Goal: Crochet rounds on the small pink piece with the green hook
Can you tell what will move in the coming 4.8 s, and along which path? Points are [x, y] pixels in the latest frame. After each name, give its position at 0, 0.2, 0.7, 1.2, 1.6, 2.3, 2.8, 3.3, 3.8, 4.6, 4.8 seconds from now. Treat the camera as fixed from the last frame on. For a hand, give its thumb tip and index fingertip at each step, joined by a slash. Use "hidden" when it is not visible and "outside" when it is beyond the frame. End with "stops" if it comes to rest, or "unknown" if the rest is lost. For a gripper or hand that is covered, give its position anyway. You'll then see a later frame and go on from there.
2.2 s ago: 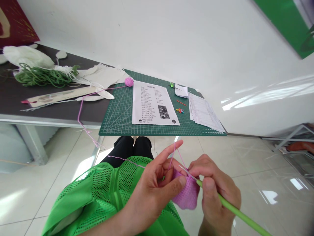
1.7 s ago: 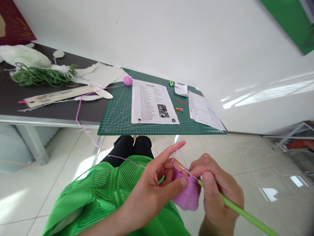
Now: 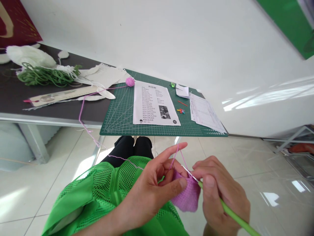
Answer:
small pink crochet piece: [187, 195] [188, 198] [188, 206] [185, 186] [175, 167] [187, 192] [189, 198] [193, 198] [195, 207] [189, 186] [190, 189]
green crochet hook: [221, 203] [230, 204] [245, 213] [226, 218] [196, 199] [218, 211] [244, 221] [247, 219] [232, 215] [217, 207] [220, 200]
left hand: [194, 180]/[189, 145] [195, 180]/[189, 146] [196, 186]/[193, 152] [183, 185]/[192, 150] [179, 167]/[170, 144] [198, 178]/[184, 149] [196, 182]/[186, 153] [201, 187]/[193, 159] [201, 190]/[195, 159] [192, 172]/[182, 148] [192, 171]/[181, 146]
right hand: [201, 175]/[191, 182] [207, 178]/[194, 184] [219, 192]/[196, 198] [199, 185]/[195, 196] [192, 177]/[183, 178] [204, 182]/[197, 197] [214, 187]/[213, 212] [218, 189]/[217, 210] [209, 184]/[202, 199] [207, 178]/[198, 192] [206, 170]/[198, 189]

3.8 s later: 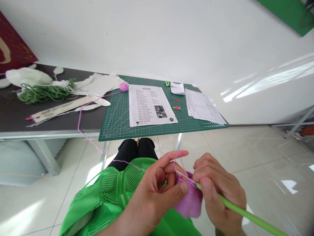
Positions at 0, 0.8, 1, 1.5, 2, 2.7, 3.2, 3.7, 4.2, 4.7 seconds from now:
small pink crochet piece: [189, 199] [184, 180] [186, 183] [179, 169] [188, 182] [196, 204] [196, 209] [197, 199] [199, 206] [195, 200]
green crochet hook: [224, 202] [210, 196] [215, 189] [201, 194] [213, 201] [241, 215] [257, 221] [255, 197] [251, 212] [226, 207]
left hand: [193, 182]/[189, 154] [186, 166]/[176, 144] [186, 165]/[175, 143] [181, 165]/[173, 144] [197, 171]/[184, 146] [205, 184]/[193, 155] [204, 192]/[200, 164] [202, 186]/[198, 159] [210, 204]/[185, 138] [215, 195]/[180, 140]
right hand: [201, 175]/[196, 191] [200, 170]/[192, 184] [200, 163]/[194, 182] [191, 165]/[188, 183] [201, 180]/[193, 187] [217, 186]/[221, 214] [223, 191]/[237, 221] [236, 176]/[236, 204] [224, 185]/[223, 211] [221, 197]/[196, 178]

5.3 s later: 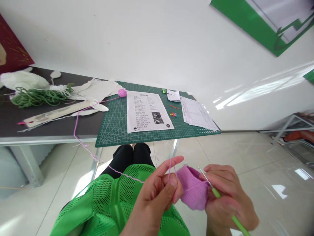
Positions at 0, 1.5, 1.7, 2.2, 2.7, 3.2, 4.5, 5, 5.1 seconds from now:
small pink crochet piece: [193, 189] [194, 207] [193, 211] [191, 211] [192, 219] [193, 227] [182, 192] [184, 199] [184, 199]
green crochet hook: [226, 206] [227, 200] [228, 200] [225, 211] [240, 206] [246, 218] [209, 210] [220, 214] [222, 214]
left hand: [180, 171]/[185, 158] [199, 197]/[167, 140] [201, 200]/[169, 141] [200, 201]/[172, 142] [199, 197]/[176, 144] [202, 207]/[178, 147] [189, 178]/[162, 142] [192, 185]/[164, 142] [191, 184]/[164, 142]
right hand: [225, 204]/[202, 178] [196, 176]/[195, 198] [196, 181]/[196, 198] [197, 181]/[195, 197] [217, 196]/[201, 205] [222, 207]/[203, 217] [205, 198]/[188, 189] [207, 188]/[198, 202] [206, 187]/[199, 204]

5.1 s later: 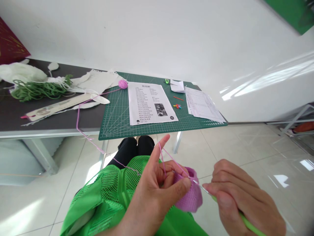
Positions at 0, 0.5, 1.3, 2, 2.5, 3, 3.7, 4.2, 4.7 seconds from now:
small pink crochet piece: [190, 193] [194, 193] [194, 193] [191, 192] [187, 182] [197, 210] [208, 228] [213, 221] [208, 195]
green crochet hook: [233, 211] [252, 213] [222, 195] [225, 186] [218, 206] [233, 219] [282, 235] [244, 221] [252, 219]
left hand: [199, 179]/[168, 135] [207, 184]/[174, 135] [208, 175]/[175, 134] [204, 170]/[169, 129] [196, 170]/[159, 135] [213, 196]/[182, 140] [226, 214]/[199, 152] [236, 209]/[203, 151] [220, 183]/[193, 143]
right hand: [215, 182]/[207, 199] [224, 185]/[217, 206] [206, 170]/[205, 189] [206, 159]/[199, 182] [195, 166]/[197, 190] [219, 195]/[211, 205] [257, 204]/[256, 228] [221, 189]/[225, 213] [239, 194]/[210, 187]

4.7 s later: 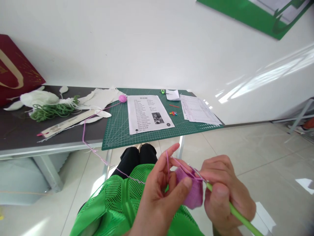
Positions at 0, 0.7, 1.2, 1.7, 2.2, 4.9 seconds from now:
small pink crochet piece: [191, 188] [206, 186] [202, 193] [194, 193] [190, 197] [183, 187]
green crochet hook: [226, 204] [255, 209] [244, 198] [227, 194] [220, 185] [210, 197]
left hand: [199, 176]/[181, 145] [186, 172]/[191, 163] [204, 182]/[177, 137] [200, 192]/[172, 135] [193, 192]/[173, 139] [189, 185]/[171, 143]
right hand: [215, 184]/[195, 182] [238, 177]/[216, 183] [214, 168]/[208, 189] [200, 169]/[197, 185] [192, 167]/[192, 182] [198, 191]/[188, 185]

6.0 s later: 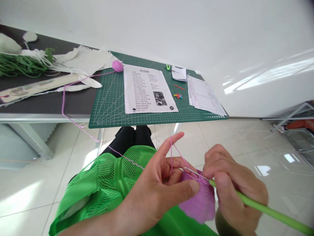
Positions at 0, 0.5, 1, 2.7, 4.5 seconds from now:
small pink crochet piece: [199, 199] [192, 185] [190, 182] [186, 168] [201, 203]
green crochet hook: [243, 199] [225, 198] [226, 179] hidden [256, 200]
left hand: [211, 200]/[186, 133] [207, 181]/[176, 128] [205, 178]/[173, 124] [206, 170]/[168, 124] [218, 204]/[192, 138]
right hand: [209, 169]/[207, 186] [203, 167]/[202, 189] [210, 154]/[204, 178] unknown

